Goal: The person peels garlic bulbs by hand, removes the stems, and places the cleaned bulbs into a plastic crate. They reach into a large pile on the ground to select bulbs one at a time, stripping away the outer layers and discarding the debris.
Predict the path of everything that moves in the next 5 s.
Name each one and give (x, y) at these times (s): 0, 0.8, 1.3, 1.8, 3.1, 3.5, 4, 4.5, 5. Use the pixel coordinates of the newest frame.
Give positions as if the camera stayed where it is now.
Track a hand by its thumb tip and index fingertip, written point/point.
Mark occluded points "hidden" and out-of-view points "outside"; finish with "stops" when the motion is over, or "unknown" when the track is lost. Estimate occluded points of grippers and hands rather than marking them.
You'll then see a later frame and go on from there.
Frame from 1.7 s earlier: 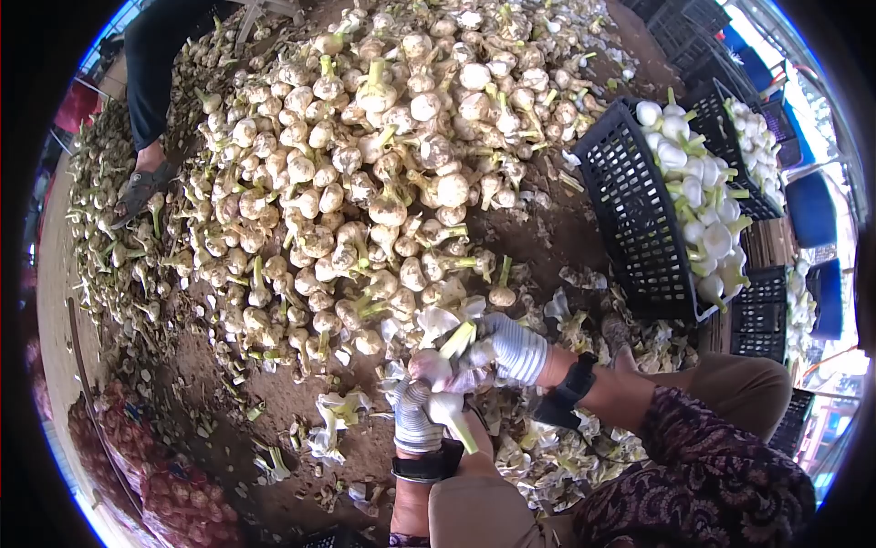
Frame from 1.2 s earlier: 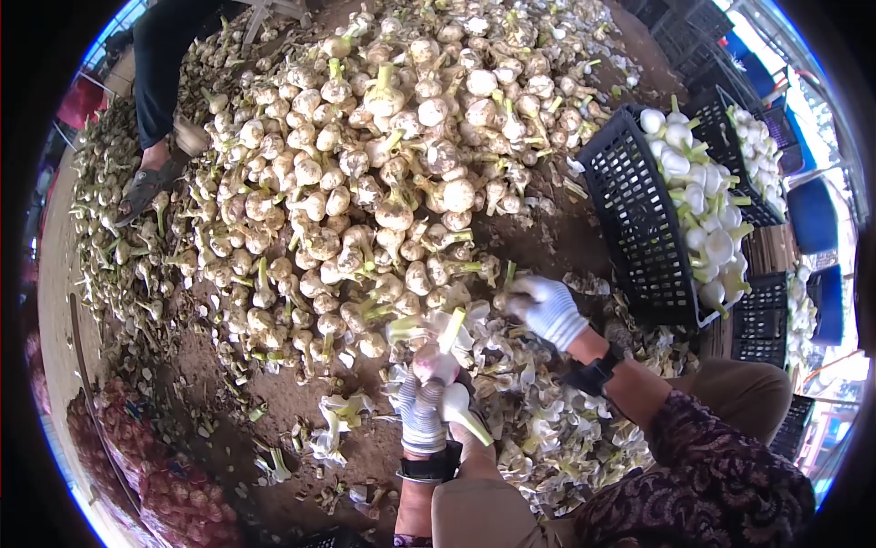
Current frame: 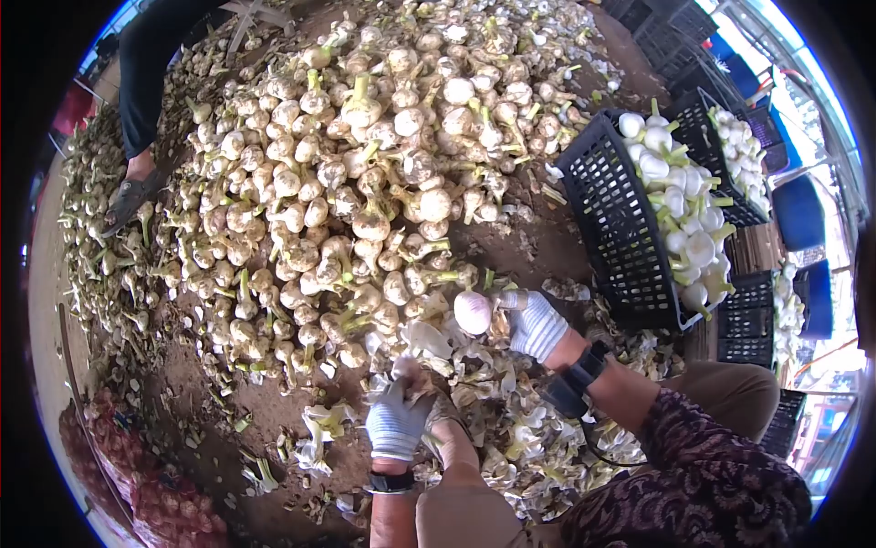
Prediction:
white garlic bulb with green stem: (433, 404) (438, 394) (423, 389) (500, 326) hidden hidden hidden hidden hidden
pink-tinged garlic bulb: (472, 312) (452, 349) (475, 349) (530, 360) (697, 214) stops
small garlic bulb with long green stem: (482, 307) (482, 307) (482, 307) (482, 307) (482, 307) (476, 308) (434, 343) (435, 349) (432, 353)
left hand: (430, 398)/(411, 375) (419, 355)/(432, 351) (406, 366)/(414, 367) (448, 337)/(461, 335) (433, 374)/(412, 344) (486, 403)/(484, 385) (447, 355)/(427, 331) (450, 366)/(426, 343) (452, 372)/(427, 341)
right hand: (496, 292)/(480, 293) (469, 329)/(464, 319) (493, 319)/(478, 314) (520, 357)/(512, 337) (519, 431)/(510, 428) (487, 321)/(472, 298) (441, 334)/(438, 302) (442, 338)/(437, 324) (445, 344)/(437, 332)

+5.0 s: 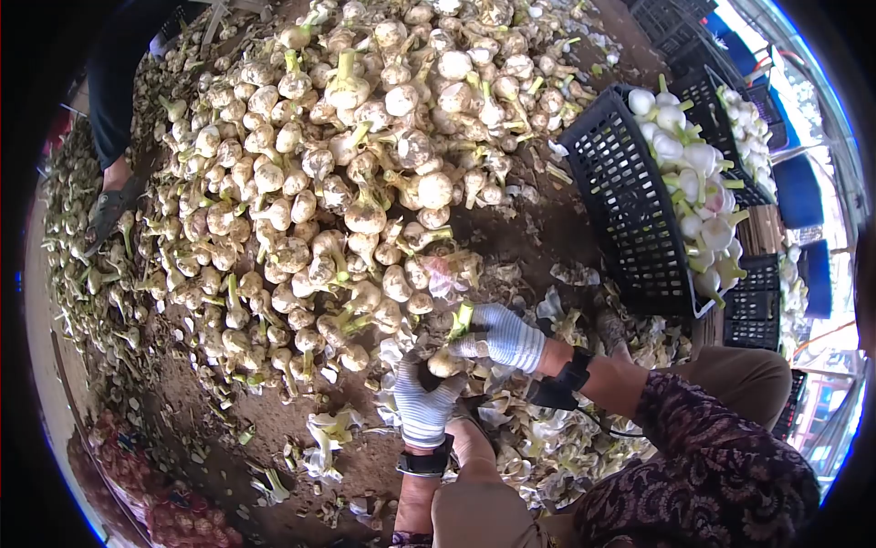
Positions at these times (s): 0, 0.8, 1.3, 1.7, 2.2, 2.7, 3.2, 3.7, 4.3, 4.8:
small garlic bulb with long green stem: (445, 362) (430, 369) (424, 379) (421, 375) (460, 347) (443, 349) (441, 352) (434, 356) (456, 360) (431, 405)
left hand: (466, 377)/(436, 344) (419, 374)/(425, 359) (426, 386)/(433, 368) (392, 378)/(432, 367) (396, 374)/(373, 366) (428, 362)/(435, 366) (428, 370)/(431, 366) (417, 373)/(426, 372) (411, 364)/(410, 361) (411, 378)/(417, 374)
right hand: (456, 348)/(446, 334) (459, 361)/(442, 350) (451, 365)/(440, 349) (464, 333)/(450, 310) (468, 326)/(464, 326) (457, 346)/(457, 335) (458, 356)/(454, 345) (448, 356)/(444, 340) (475, 334)/(467, 332) (481, 280)/(471, 266)

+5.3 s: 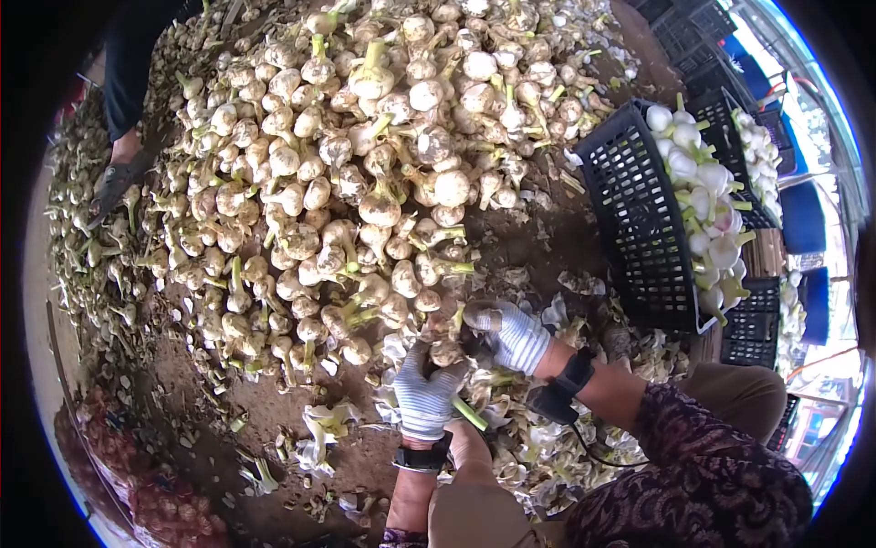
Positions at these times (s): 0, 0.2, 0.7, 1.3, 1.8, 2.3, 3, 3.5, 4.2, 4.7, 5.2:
small garlic bulb with long green stem: (453, 401) (458, 406) (445, 403) (445, 405) (441, 410) (426, 448) (437, 423) (444, 405) (452, 412) (439, 402) (458, 393)
small dirty garlic bulb: (445, 351) (445, 357) (437, 361) (436, 365) (435, 369) (440, 411) (449, 387) (440, 360) (458, 346) (455, 351) (471, 346)
left hand: (465, 365)/(442, 335) (463, 367)/(438, 340) (452, 377)/(427, 346) (454, 377)/(430, 356) (440, 384)/(429, 352) (402, 423)/(441, 397) (430, 399)/(436, 369) (438, 372)/(425, 349) (457, 374)/(451, 361) (433, 370)/(435, 363) (453, 362)/(457, 361)
right hand: (471, 315)/(458, 313) (448, 343)/(444, 326) (463, 357)/(440, 323) (462, 357)/(453, 352) (473, 370)/(457, 366) (498, 351)/(470, 358) (453, 351)/(443, 334) (456, 357)/(444, 336) (471, 346)/(468, 330) (467, 359)/(461, 345) (486, 336)/(489, 324)

